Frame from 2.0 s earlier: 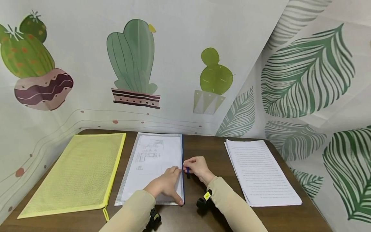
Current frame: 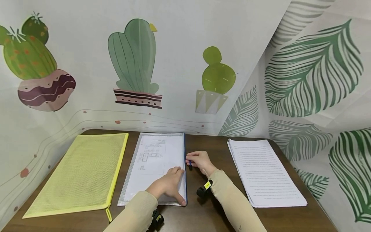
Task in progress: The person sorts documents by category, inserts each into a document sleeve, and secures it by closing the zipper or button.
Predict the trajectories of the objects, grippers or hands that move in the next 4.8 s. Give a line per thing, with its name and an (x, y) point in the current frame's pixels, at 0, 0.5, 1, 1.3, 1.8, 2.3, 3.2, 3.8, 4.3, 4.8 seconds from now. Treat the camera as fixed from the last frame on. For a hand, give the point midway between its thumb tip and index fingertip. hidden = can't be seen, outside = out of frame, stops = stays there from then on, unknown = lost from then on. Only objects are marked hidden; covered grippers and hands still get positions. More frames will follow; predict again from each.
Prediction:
right hand: (187, 157) (188, 156) (193, 155) (192, 154) (196, 156) (193, 151) (195, 143) (196, 135) (199, 128) (199, 128)

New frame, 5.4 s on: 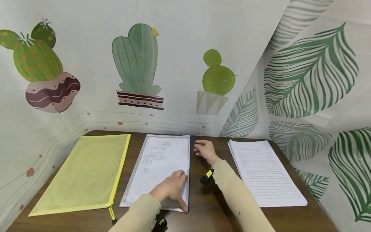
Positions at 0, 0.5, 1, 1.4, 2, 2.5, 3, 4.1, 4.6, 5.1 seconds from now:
left hand: (188, 193) (190, 187) (186, 178) (165, 164) (139, 160) (126, 165) (120, 171) (116, 170) stops
right hand: (196, 144) (196, 148) (201, 152) (211, 150) (228, 151) (244, 152) (262, 154) (276, 166) (278, 170) (279, 174)

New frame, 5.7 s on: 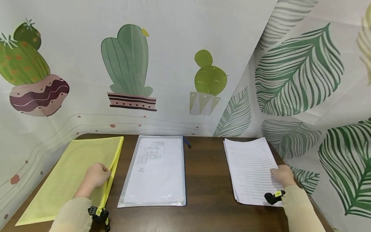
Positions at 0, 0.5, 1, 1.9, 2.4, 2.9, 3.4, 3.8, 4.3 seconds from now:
yellow mesh zipper sleeve: (78, 177) (79, 176) (86, 175) (96, 171) (103, 169) (108, 168) (114, 168) (117, 167) (120, 167)
stack of printed text pages: (253, 170) (251, 168) (247, 166) (235, 166) (230, 165) (224, 165) (217, 165) (211, 166) (205, 169)
left hand: (107, 172) (107, 171) (112, 169) (119, 165) (124, 164) (129, 164) (134, 163) (138, 163) (140, 164)
right hand: (277, 171) (276, 166) (271, 165) (257, 163) (251, 163) (244, 162) (237, 162) (232, 162) (225, 163)

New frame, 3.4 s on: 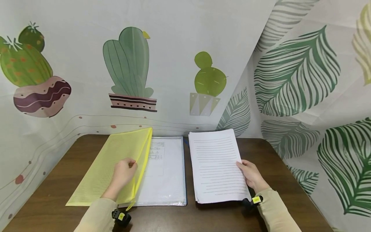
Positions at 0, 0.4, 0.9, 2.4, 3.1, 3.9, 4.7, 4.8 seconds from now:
yellow mesh zipper sleeve: (115, 168) (118, 167) (121, 167) (129, 168) (130, 168) (129, 168) stops
stack of printed text pages: (217, 165) (211, 166) (205, 169) (190, 171) (182, 166) (179, 162) (176, 161) (175, 160)
left hand: (135, 164) (139, 164) (140, 164) (150, 165) (153, 166) (152, 168) stops
right hand: (237, 162) (232, 162) (225, 163) (209, 163) (202, 159) (200, 157) (198, 155) (198, 154)

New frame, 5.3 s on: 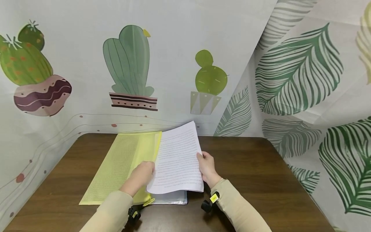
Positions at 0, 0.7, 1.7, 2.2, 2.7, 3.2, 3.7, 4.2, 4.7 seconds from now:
yellow mesh zipper sleeve: (127, 167) (128, 167) (128, 167) (128, 167) (130, 167) (132, 166) (134, 166) stops
stack of printed text pages: (174, 159) (172, 160) (170, 164) (169, 161) (167, 161) (166, 161) (165, 161) stops
right hand: (198, 154) (196, 153) (196, 161) (196, 160) (193, 159) (191, 159) (189, 159) (188, 159) (186, 160)

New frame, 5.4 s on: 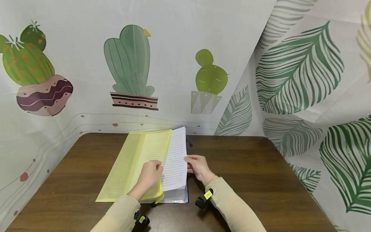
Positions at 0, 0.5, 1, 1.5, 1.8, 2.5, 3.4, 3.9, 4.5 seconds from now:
stack of printed text pages: (162, 160) (160, 161) (159, 162) (157, 161) (155, 161) (150, 162) (147, 162) (146, 162) (144, 164)
left hand: (160, 169) (163, 168) (161, 166) (162, 166) (162, 166) (163, 165) (163, 165) (164, 164) (164, 162)
right hand: (184, 158) (183, 159) (184, 161) (182, 161) (180, 161) (175, 160) (172, 159) (169, 160) (173, 165)

